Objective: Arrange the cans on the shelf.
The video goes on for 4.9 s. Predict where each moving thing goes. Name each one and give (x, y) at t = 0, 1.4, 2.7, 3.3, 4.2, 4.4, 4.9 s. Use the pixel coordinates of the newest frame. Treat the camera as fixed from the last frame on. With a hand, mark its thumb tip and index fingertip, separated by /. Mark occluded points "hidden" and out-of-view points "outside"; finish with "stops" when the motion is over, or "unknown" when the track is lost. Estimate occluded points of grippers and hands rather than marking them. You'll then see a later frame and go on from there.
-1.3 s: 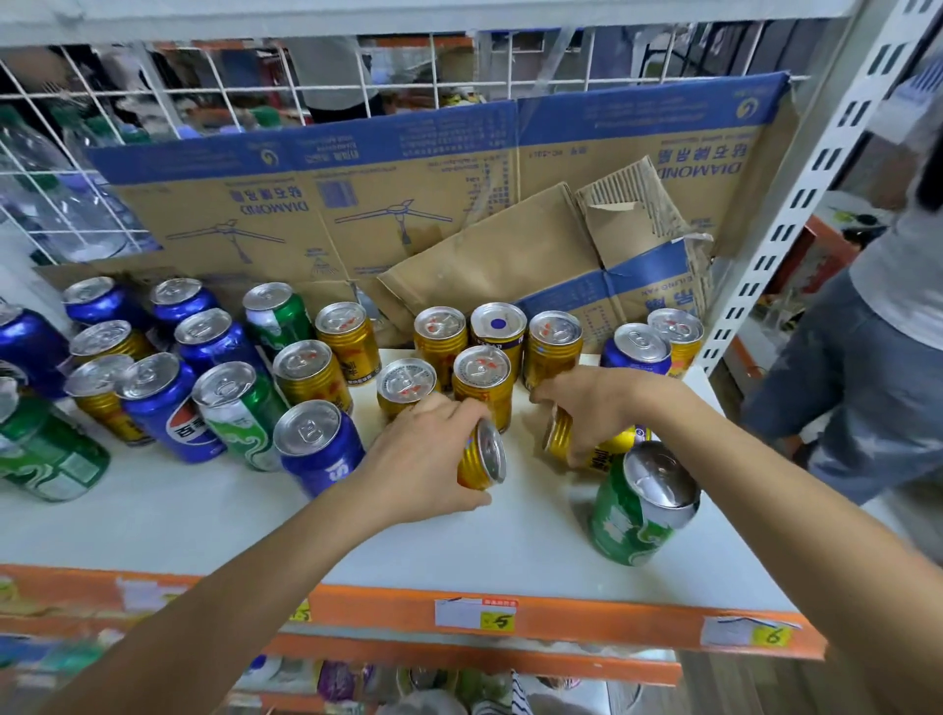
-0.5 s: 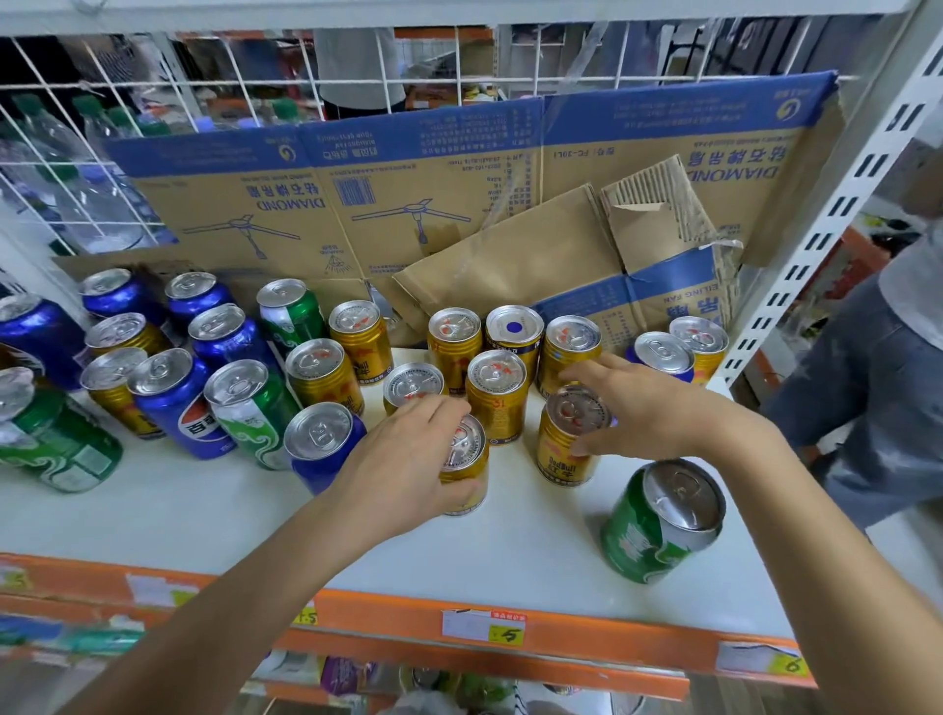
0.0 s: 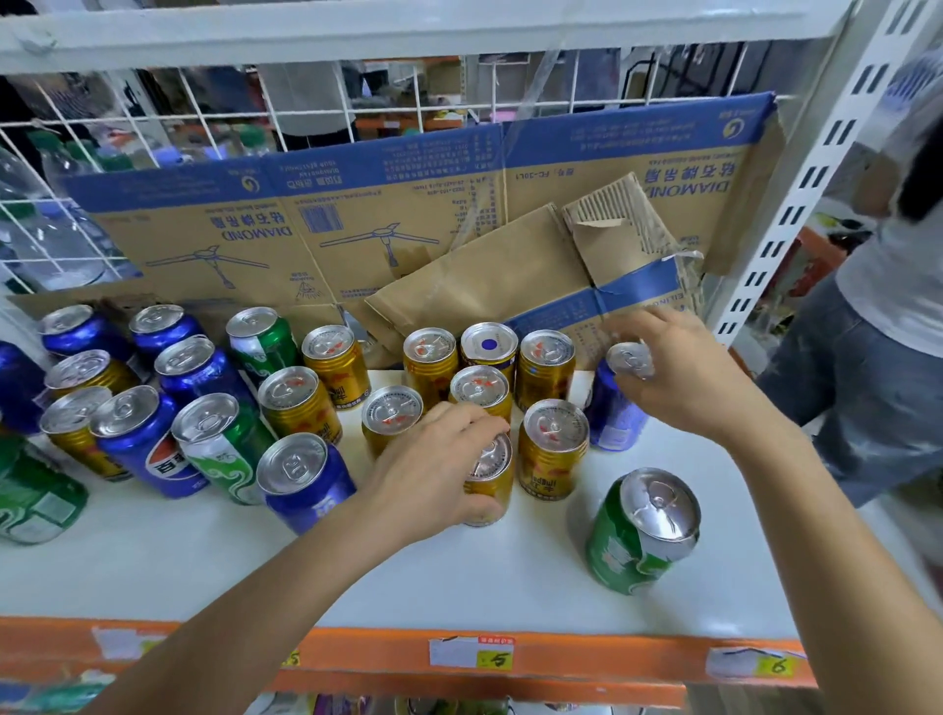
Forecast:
gold Red Bull can: (430, 361) (430, 361) (430, 361) (430, 361) (455, 370) (497, 344) (489, 342)
gold Red Bull can: (489, 349) (498, 341) (598, 296) (605, 363) stops
blue Pepsi can: (620, 395) (633, 431) stops
left hand: (511, 494)/(519, 407) (574, 398)/(573, 366) (548, 307)/(542, 293) (561, 392)/(527, 343) (501, 345)/(446, 334) (518, 334)/(474, 348) (498, 504)/(518, 413)
right hand: (617, 374)/(603, 318) (619, 455)/(615, 370) (606, 308)/(610, 246) (604, 381)/(578, 331) (619, 393)/(631, 315) (623, 392)/(639, 322) (556, 473)/(535, 398)

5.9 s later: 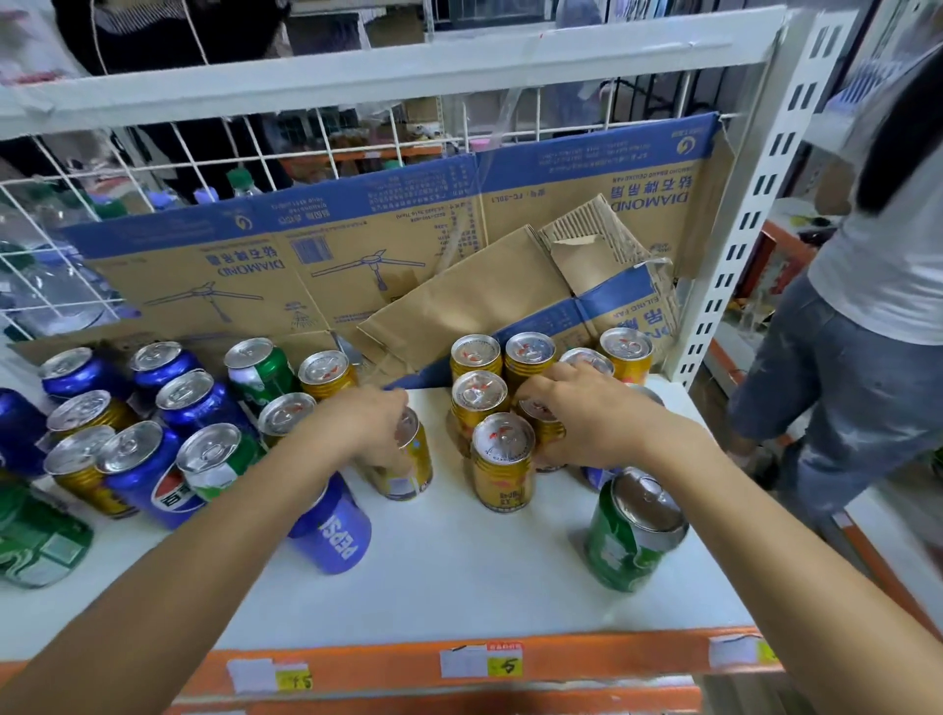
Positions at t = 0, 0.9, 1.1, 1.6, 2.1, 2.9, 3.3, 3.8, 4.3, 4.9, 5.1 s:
gold Red Bull can: (399, 454) (420, 380) stops
blue Pepsi can: (604, 469) (623, 415) (633, 419) (643, 424) (364, 494) outside outside outside outside outside outside
green Sprite can: (635, 529) (635, 529) (643, 523) (622, 503) (252, 489) outside outside outside stops
left hand: (410, 468)/(401, 407) (646, 460)/(623, 423) (669, 571)/(645, 460) (637, 550)/(622, 442) (252, 521)/(218, 387) outside outside outside outside outside outside
right hand: (523, 455)/(513, 390) (591, 440)/(594, 364) (599, 451)/(614, 378) (596, 451)/(621, 392) (379, 479)/(413, 371) outside outside outside outside outside outside

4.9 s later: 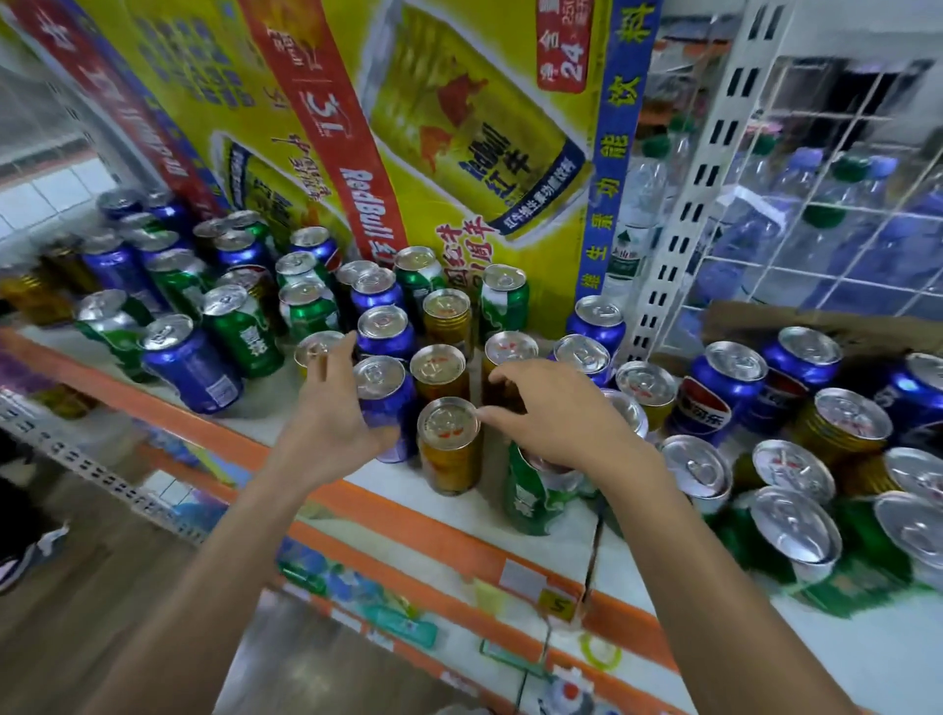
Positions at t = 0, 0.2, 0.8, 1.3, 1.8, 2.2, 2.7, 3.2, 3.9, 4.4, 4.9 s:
gold Red Bull can: (449, 444) (452, 443) (480, 368) (772, 349) outside outside outside outside outside outside outside
gold Red Bull can: (508, 364) (502, 375) (519, 300) outside outside outside outside outside outside stops
left hand: (398, 429)/(359, 340) (458, 434)/(448, 355) (488, 409)/(491, 297) (889, 407)/(834, 265) unknown
right hand: (470, 408)/(490, 384) (495, 385)/(489, 331) (510, 341)/(504, 252) outside unknown

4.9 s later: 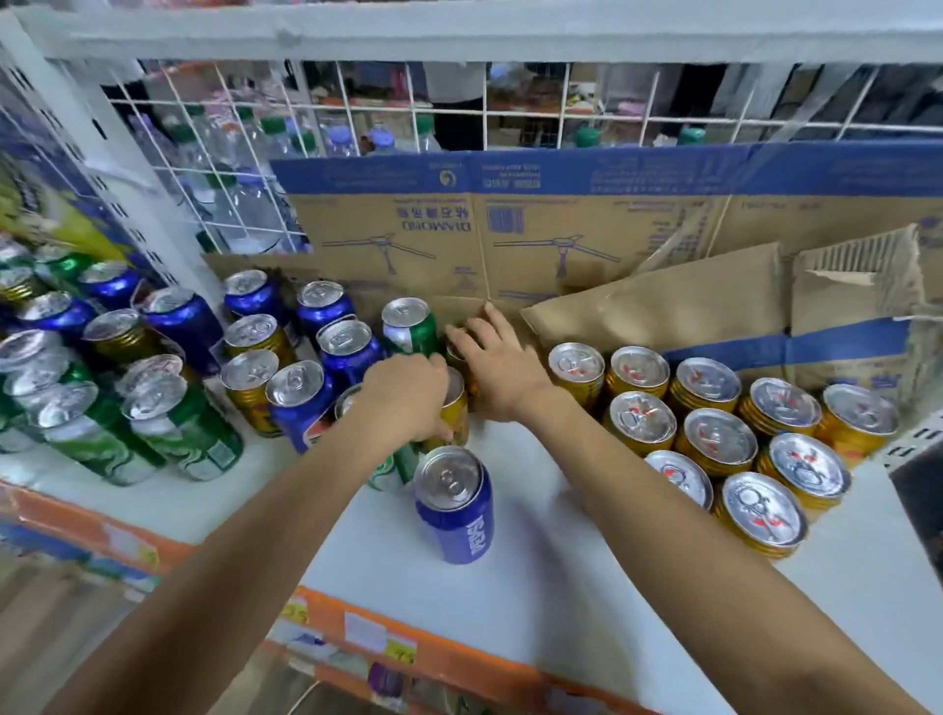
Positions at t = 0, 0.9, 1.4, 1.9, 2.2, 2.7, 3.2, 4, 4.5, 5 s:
gold Red Bull can: (446, 407) (547, 486) (582, 491) stops
gold Red Bull can: (463, 354) (566, 411) (565, 399) (555, 422) stops
blue Pepsi can: (454, 504) (454, 504) (454, 504) (452, 502) (464, 502) (414, 502) (265, 490) (31, 404) outside outside
green Sprite can: (377, 445) (377, 445) (377, 445) (389, 436) (400, 443) (345, 474) (182, 487) outside (176, 466) (152, 464)
left hand: (456, 432)/(431, 373) (557, 509)/(540, 446) (589, 483)/(579, 438) (406, 450)/(383, 367) (408, 481)/(391, 396) (366, 513)/(338, 428) (210, 503)/(160, 436) outside (85, 521)/(119, 422) (65, 479)/(74, 399)
right hand: (467, 394)/(447, 322) (571, 439)/(554, 365) (590, 444)/(566, 390) (406, 545)/(424, 415) (403, 548)/(450, 438) (360, 534)/(401, 457) (200, 527)/(247, 441) outside/(31, 327) outside outside

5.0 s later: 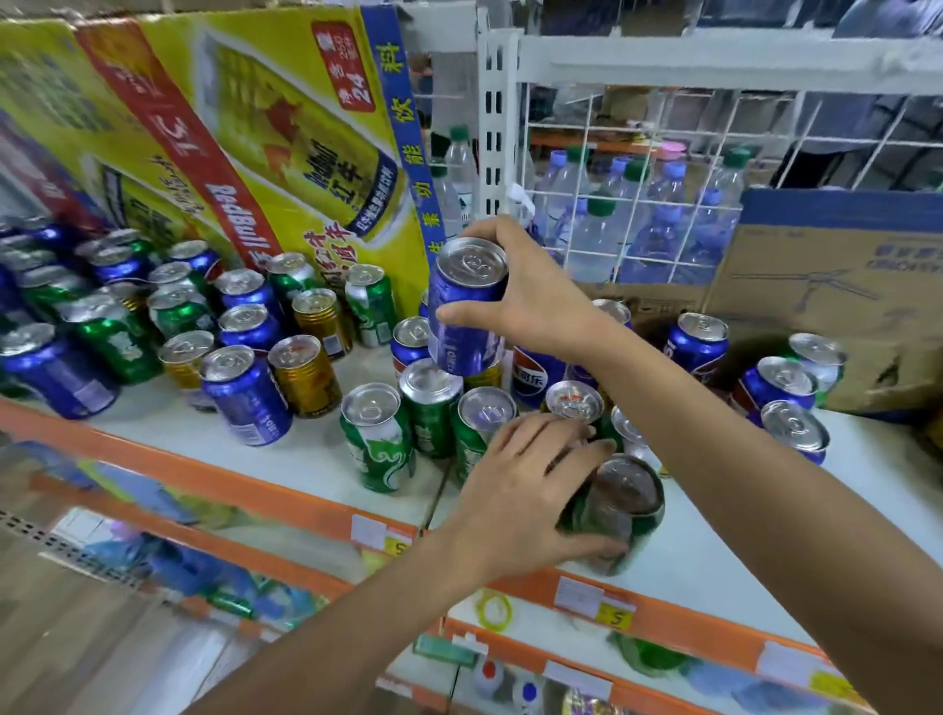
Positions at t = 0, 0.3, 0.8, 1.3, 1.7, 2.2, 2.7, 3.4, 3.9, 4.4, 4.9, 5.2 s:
blue Pepsi can: (469, 305) (368, 282) (362, 337) (366, 325) stops
green Sprite can: (377, 436) (377, 436) (384, 436) (381, 435) (382, 434) (450, 372) (765, 419) (732, 469) stops
green Sprite can: (483, 427) (483, 427) (483, 427) (483, 427) (479, 446) (566, 335) outside (839, 421) stops
blue Pepsi can: (793, 432) (793, 432) (793, 432) (793, 432) (793, 432) (793, 432) (793, 432) (793, 432) (793, 432) (812, 454) (809, 276) (523, 265)
blue Pepsi can: (774, 386) (774, 386) (774, 386) (774, 386) (774, 386) (774, 386) (774, 386) (774, 386) (774, 386) (772, 382) (672, 276) (430, 280)
left hand: (627, 531)/(603, 439) (406, 377)/(389, 361) (421, 419)/(386, 393) (424, 428)/(394, 387) (404, 456)/(398, 377) (501, 392)/(457, 299) (841, 454)/(814, 349) (768, 494)/(769, 414) (842, 431)/(777, 373) (766, 410)/(795, 343) (718, 308)/(668, 228) (469, 295)/(432, 226)
right hand: (432, 311)/(458, 239) (331, 292)/(362, 228) (335, 348)/(347, 287) (394, 318)/(395, 298) (455, 461)/(465, 371) (541, 340)/(565, 264) (907, 351)/outside (819, 423)/(839, 366) (844, 474)/(831, 390) (794, 492)/(808, 402) (772, 329)/(817, 205) (505, 302)/(520, 193)

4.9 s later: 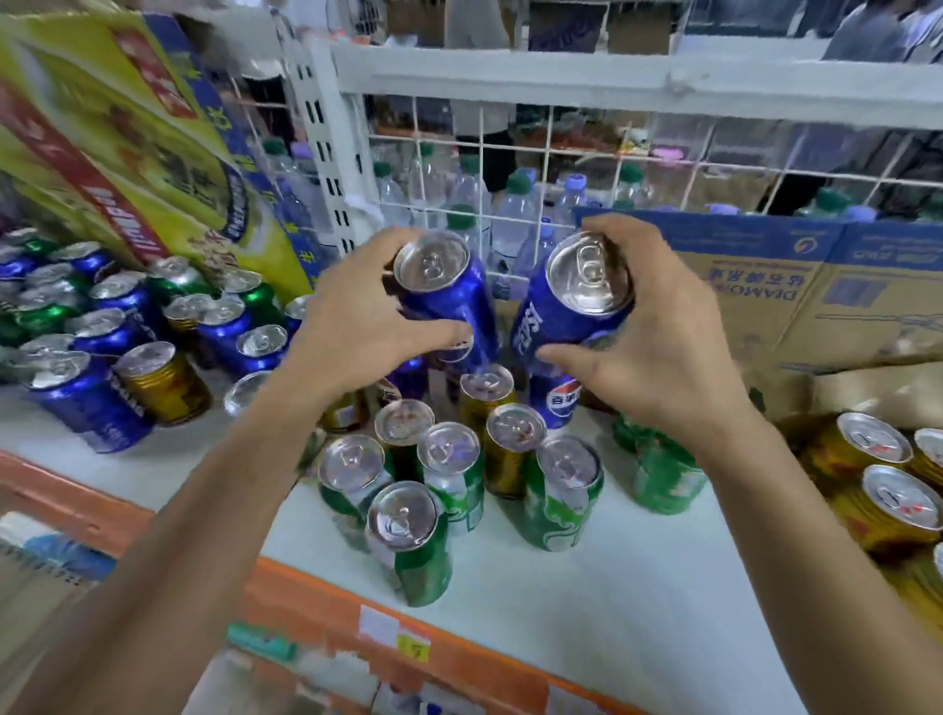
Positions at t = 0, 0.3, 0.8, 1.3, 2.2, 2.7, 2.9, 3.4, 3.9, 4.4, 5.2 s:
blue Pepsi can: (570, 305) (317, 284) (196, 340) (207, 376) (210, 374) (210, 374) (210, 374) (210, 374) hidden hidden hidden
blue Pepsi can: (445, 299) (212, 295) (146, 398) (137, 405) (143, 407) (143, 407) (143, 407) (143, 407) hidden hidden hidden
gold Red Bull can: (38, 365) (38, 365) (38, 365) (38, 365) (40, 377) (66, 373) (21, 337) (146, 226) (530, 315) (859, 539) (869, 568)
gold Red Bull can: (190, 321) (190, 321) (190, 321) (190, 321) (182, 319) (202, 317) (171, 289) (276, 219) (642, 361) outside outside
left hand: (478, 335)/(445, 249) (240, 312)/(212, 239) (129, 421)/(152, 355) (110, 371)/(165, 343) (76, 321)/(87, 305) (51, 378)/(81, 343) (27, 348)/(31, 305) (185, 250)/(195, 173) (555, 352)/(590, 254) (882, 593)/(922, 509) (876, 564)/(896, 497)
right hand: (532, 360)/(577, 231) (281, 320)/(305, 207) (176, 368)/(159, 301) (182, 395)/(168, 316) (163, 322)/(168, 283) (184, 327)/(172, 295) (159, 301)/(145, 252) (234, 237)/(232, 140) (588, 378)/(664, 275) (939, 631)/outside outside

